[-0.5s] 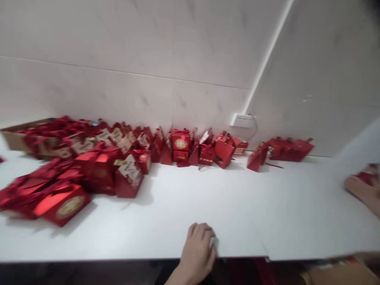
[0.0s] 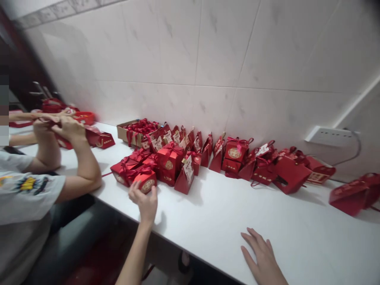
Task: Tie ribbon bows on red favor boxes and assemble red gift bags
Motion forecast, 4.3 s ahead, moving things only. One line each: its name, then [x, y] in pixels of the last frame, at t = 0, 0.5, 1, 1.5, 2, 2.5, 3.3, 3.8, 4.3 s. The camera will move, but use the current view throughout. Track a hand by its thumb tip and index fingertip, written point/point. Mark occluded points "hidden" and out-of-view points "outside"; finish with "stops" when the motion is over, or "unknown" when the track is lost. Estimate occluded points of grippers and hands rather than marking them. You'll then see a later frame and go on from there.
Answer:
red petal-top favor box with ribbon bow: [170, 162] [171, 159] [168, 173] [227, 221] [229, 226] [229, 229] [234, 246] stops
left hand: [154, 185]/[143, 179] [177, 159]/[158, 146] [177, 188]/[147, 168] [204, 239]/[199, 220] [220, 231]/[212, 214] [212, 229]/[209, 241] [222, 222]/[215, 228] [219, 224]/[216, 224] [228, 241]/[217, 233]
right hand: [244, 246]/[240, 237] [240, 241]/[239, 232] [240, 240]/[239, 232] [272, 237]/[264, 235] [247, 223]/[252, 242] [236, 249]/[239, 265] [254, 241]/[258, 251] [258, 244]/[258, 253] [252, 255]/[264, 277]

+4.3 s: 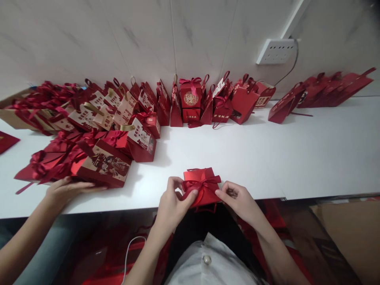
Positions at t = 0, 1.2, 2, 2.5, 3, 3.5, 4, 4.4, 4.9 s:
left hand: [194, 189]/[185, 186] [197, 182]/[189, 174] [194, 187]/[187, 176] [196, 184]/[184, 170] [197, 184]/[188, 172] [197, 183]/[188, 173] unknown
right hand: [214, 190]/[224, 198] [206, 230]/[212, 241] [195, 214]/[195, 227] [187, 207]/[186, 226] [187, 218]/[189, 240] [186, 228]/[191, 248] [220, 183]/[223, 196] [220, 194]/[228, 204] [224, 178]/[226, 183]

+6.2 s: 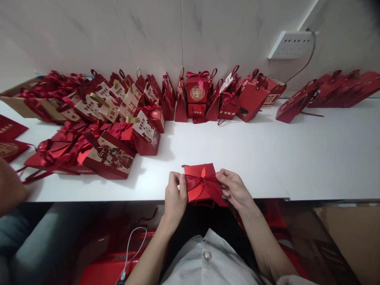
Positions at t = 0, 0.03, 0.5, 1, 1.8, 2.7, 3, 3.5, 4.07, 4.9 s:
left hand: [182, 175]/[182, 182] [182, 175]/[182, 182] [181, 173]/[180, 186] [192, 186]/[186, 199] [200, 204]/[196, 222] [187, 175]/[184, 173] [198, 180]/[189, 162] [199, 177]/[189, 162] [204, 179]/[190, 165] [207, 179]/[195, 164]
right hand: [215, 173]/[221, 179] [215, 173]/[222, 180] [220, 173]/[220, 174] [205, 180]/[203, 177] [205, 179]/[203, 180] [223, 189]/[218, 188] [193, 212]/[194, 224] outside [200, 207]/[205, 225] [203, 210]/[206, 224]

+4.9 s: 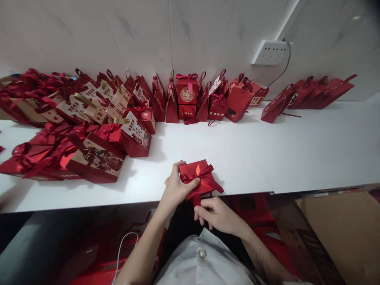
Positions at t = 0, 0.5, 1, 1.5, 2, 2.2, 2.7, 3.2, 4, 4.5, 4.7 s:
left hand: [198, 178]/[186, 164] [199, 179]/[187, 164] [198, 178]/[187, 164] [190, 174]/[177, 161] [185, 174]/[179, 187] [182, 172]/[180, 182] [181, 173]/[180, 181] [179, 174]/[179, 182] [184, 173]/[180, 180] [195, 186]/[198, 186] [205, 196]/[210, 198]
right hand: [195, 209]/[198, 222] [216, 184]/[221, 195] [214, 193]/[222, 205] [224, 178]/[228, 191] [207, 163]/[212, 171] [208, 168]/[213, 175] [212, 172]/[217, 179] [213, 170]/[215, 179] [213, 194]/[212, 165] [201, 200]/[208, 162] [204, 197]/[219, 161]

